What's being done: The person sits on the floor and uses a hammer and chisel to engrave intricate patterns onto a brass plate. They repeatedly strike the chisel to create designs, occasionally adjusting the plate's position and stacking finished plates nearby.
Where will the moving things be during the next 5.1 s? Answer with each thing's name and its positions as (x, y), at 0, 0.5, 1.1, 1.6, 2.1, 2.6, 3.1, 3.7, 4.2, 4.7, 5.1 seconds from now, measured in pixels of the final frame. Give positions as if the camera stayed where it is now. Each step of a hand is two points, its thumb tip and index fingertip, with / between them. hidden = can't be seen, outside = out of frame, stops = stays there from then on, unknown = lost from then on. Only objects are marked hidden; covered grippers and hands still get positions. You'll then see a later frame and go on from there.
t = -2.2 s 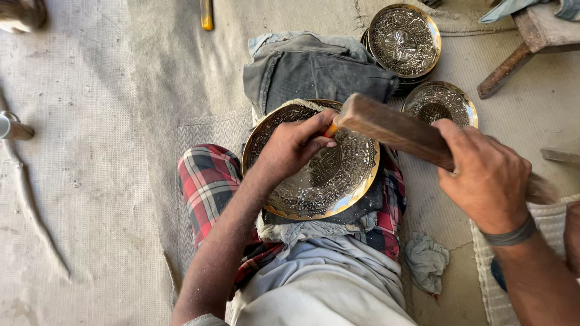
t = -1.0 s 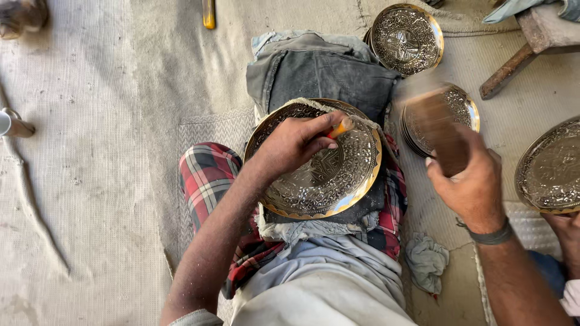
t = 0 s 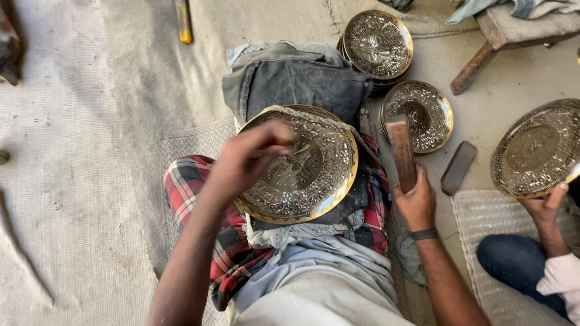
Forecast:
wooden block mallet: (403, 158) hidden hidden hidden hidden hidden (410, 214) (431, 79) (410, 102) (396, 93) (408, 99)
orange-handled chisel: (283, 145) (200, 160) (212, 158) (213, 158) (215, 159) (193, 154) (291, 128) (305, 121) stops
left hand: (282, 155)/(283, 139) (205, 171)/(199, 158) (214, 170)/(208, 156) (214, 170)/(208, 156) (216, 171)/(211, 158) (200, 159)/(195, 149) (306, 138)/(286, 114) (311, 132)/(299, 103) (310, 129)/(300, 101) (310, 128)/(301, 100) (307, 127)/(299, 96)
right hand: (397, 188)/(412, 165) (470, 174)/(523, 163) (488, 165)/(516, 148) (487, 165)/(513, 153) (491, 168)/(518, 161) (441, 199)/(453, 198) (404, 215)/(413, 204) (406, 115)/(420, 93) (424, 120)/(408, 80) (407, 116)/(408, 72) (417, 118)/(408, 72)

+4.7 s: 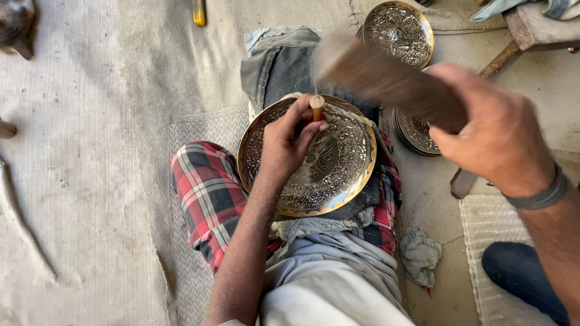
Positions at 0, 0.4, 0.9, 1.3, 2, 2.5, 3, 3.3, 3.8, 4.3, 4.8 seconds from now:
wooden block mallet: (421, 95) (433, 102) (420, 92) (431, 79) (417, 102) (434, 85) (427, 105) (418, 96) (482, 74) (433, 114) (421, 85)
right hand: (430, 120)/(437, 74) (439, 123)/(436, 74) (433, 110)/(440, 64) (430, 109)/(443, 60) (442, 128)/(434, 83) (442, 119)/(449, 71) (437, 120)/(439, 86) (434, 121)/(441, 73) (434, 113)/(453, 72) (430, 131)/(428, 75) (432, 142)/(430, 85)

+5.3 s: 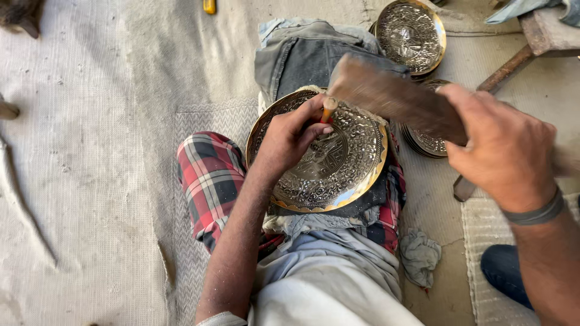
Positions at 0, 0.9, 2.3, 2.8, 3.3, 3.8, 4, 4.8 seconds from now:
wooden block mallet: (435, 116) (430, 102) (486, 102) (449, 110) (444, 104) (478, 101) (449, 120) (428, 126)
orange-handled chisel: (327, 113) (329, 113) (347, 114) (345, 112) (343, 114) (341, 114) stops
left hand: (329, 129)/(327, 94) (330, 130)/(331, 93) (346, 134)/(357, 96) (345, 131)/(350, 94) (343, 130)/(350, 94) (342, 134)/(348, 99) (340, 134)/(347, 99) (337, 134)/(345, 103)
right hand: (443, 136)/(452, 84) (440, 129)/(451, 91) (437, 155)/(464, 111) (442, 148)/(465, 113) (442, 135)/(464, 109) (439, 143)/(463, 117) (428, 156)/(445, 130) (424, 160)/(440, 135)

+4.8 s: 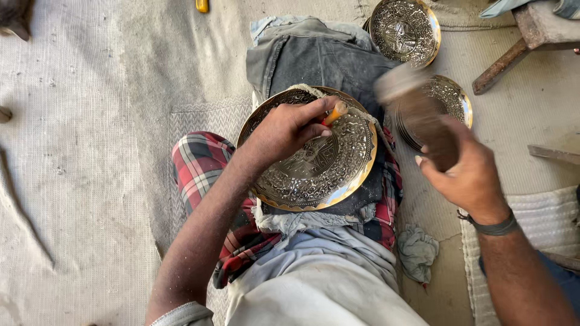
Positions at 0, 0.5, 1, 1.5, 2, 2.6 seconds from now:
wooden block mallet: (423, 122) (418, 137) (446, 146) (407, 143) (410, 107) (443, 143)
orange-handled chisel: (333, 116) (357, 122) (362, 128) (356, 124) (315, 115) (307, 121)
left hand: (331, 133)/(338, 101) (346, 133)/(367, 107) (348, 135)/(371, 118) (344, 127)/(365, 113) (322, 129)/(314, 99) (315, 136)/(305, 111)
right hand: (420, 157)/(436, 132) (404, 172)/(426, 144) (407, 170)/(433, 152) (410, 166)/(429, 141) (443, 140)/(434, 102) (420, 174)/(442, 153)

